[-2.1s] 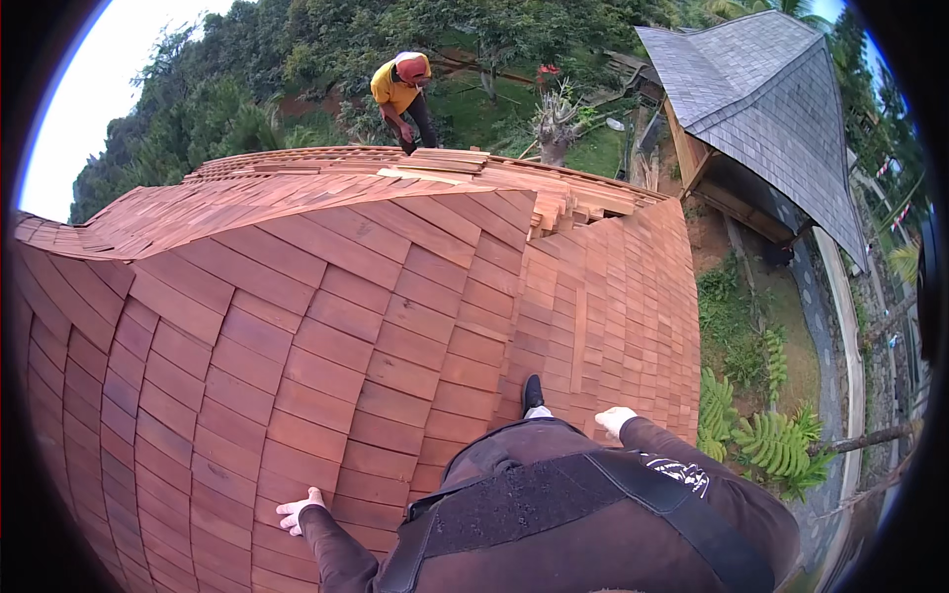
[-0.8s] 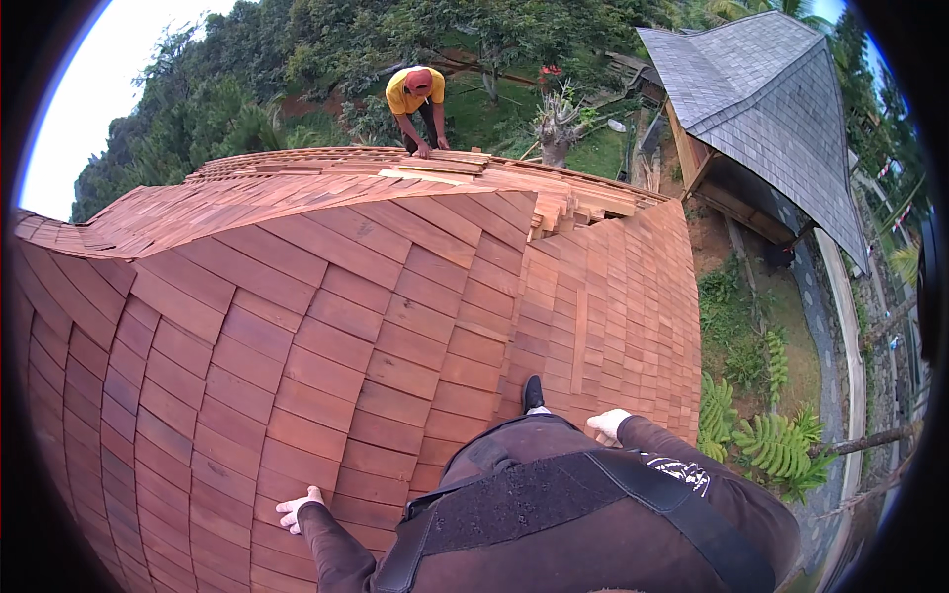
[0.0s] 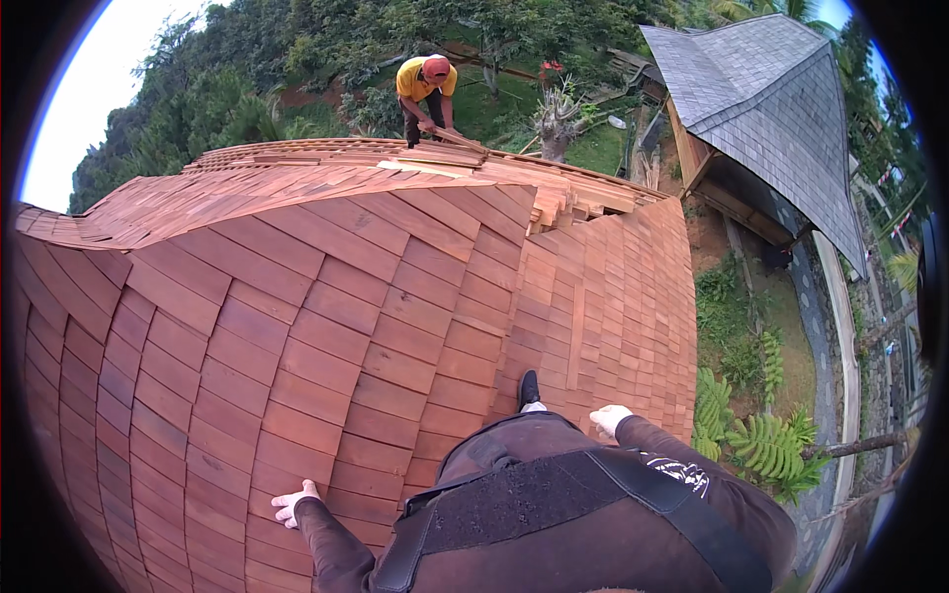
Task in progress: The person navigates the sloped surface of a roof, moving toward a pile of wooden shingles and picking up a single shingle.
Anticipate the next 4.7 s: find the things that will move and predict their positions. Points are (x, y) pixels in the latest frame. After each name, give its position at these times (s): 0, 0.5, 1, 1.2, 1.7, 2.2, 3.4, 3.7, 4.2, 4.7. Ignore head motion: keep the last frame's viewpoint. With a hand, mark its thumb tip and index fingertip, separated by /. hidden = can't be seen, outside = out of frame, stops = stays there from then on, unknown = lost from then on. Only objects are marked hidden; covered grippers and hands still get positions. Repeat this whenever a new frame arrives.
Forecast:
left hand: (307, 486)/(269, 503) (307, 485)/(269, 502) (306, 485)/(269, 504) (307, 484)/(269, 502) (299, 481)/(266, 499) (344, 289)/(311, 267) (348, 272)/(320, 249) (350, 271)/(321, 248) (273, 264)/(241, 253) (278, 268)/(244, 261)
right hand: (588, 416)/(594, 418) (589, 415)/(594, 419) (585, 419)/(593, 418) (584, 419)/(592, 418) (580, 425)/(589, 422) (581, 406)/(590, 401) (368, 196)/(382, 198) stops

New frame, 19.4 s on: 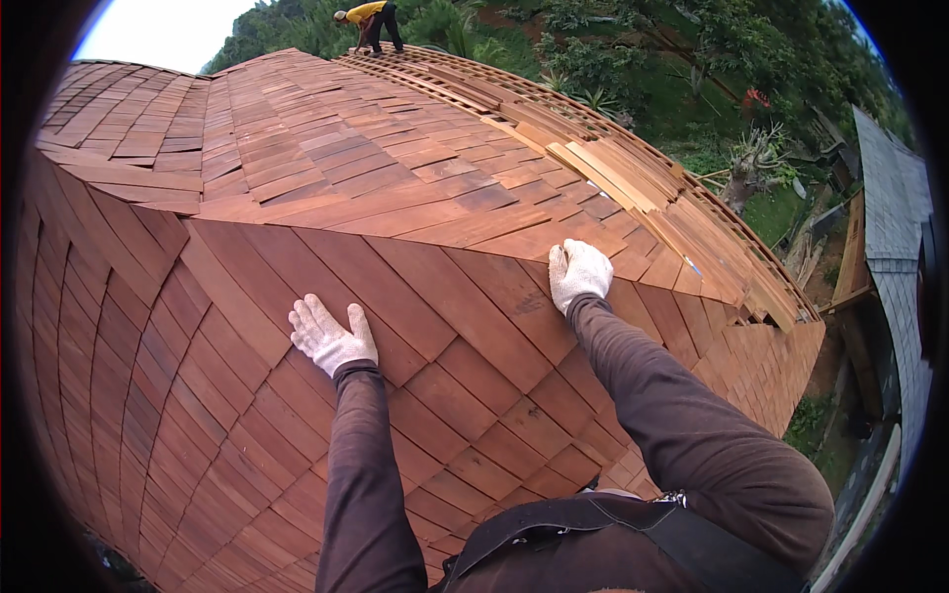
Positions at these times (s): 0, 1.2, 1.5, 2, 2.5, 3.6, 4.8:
right hand: (558, 248)/(568, 253) (554, 250)/(568, 252) (553, 250)/(567, 252) (550, 250)/(563, 256) (546, 249)/(560, 256) (646, 271)/(665, 263) (626, 281)/(648, 270)

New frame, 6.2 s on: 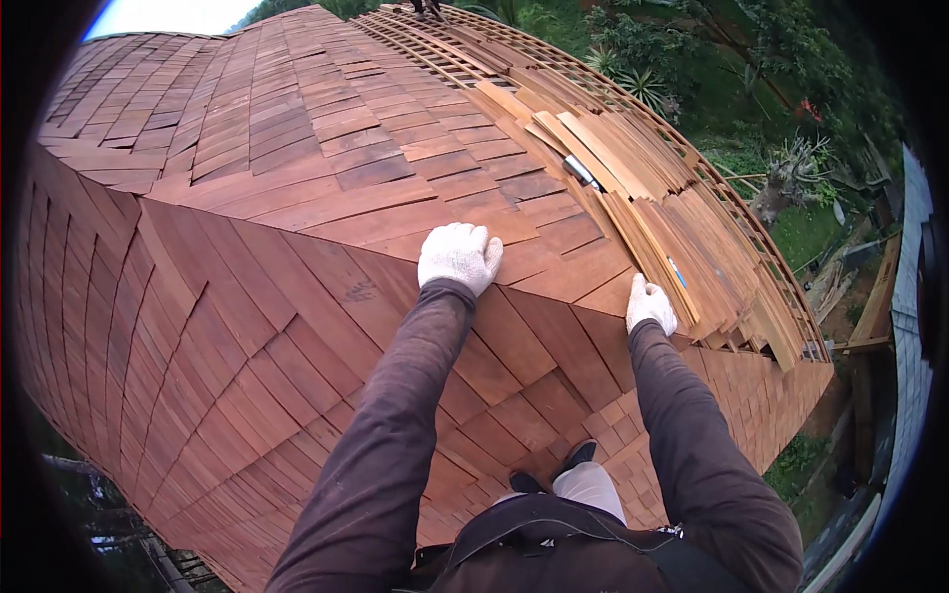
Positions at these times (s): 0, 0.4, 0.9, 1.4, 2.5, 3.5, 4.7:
left hand: (496, 239)/(481, 242) (499, 237)/(485, 241) (492, 239)/(480, 239) (485, 240)/(471, 241) (485, 240)/(472, 243) (483, 240)/(469, 243) (473, 240)/(461, 238)

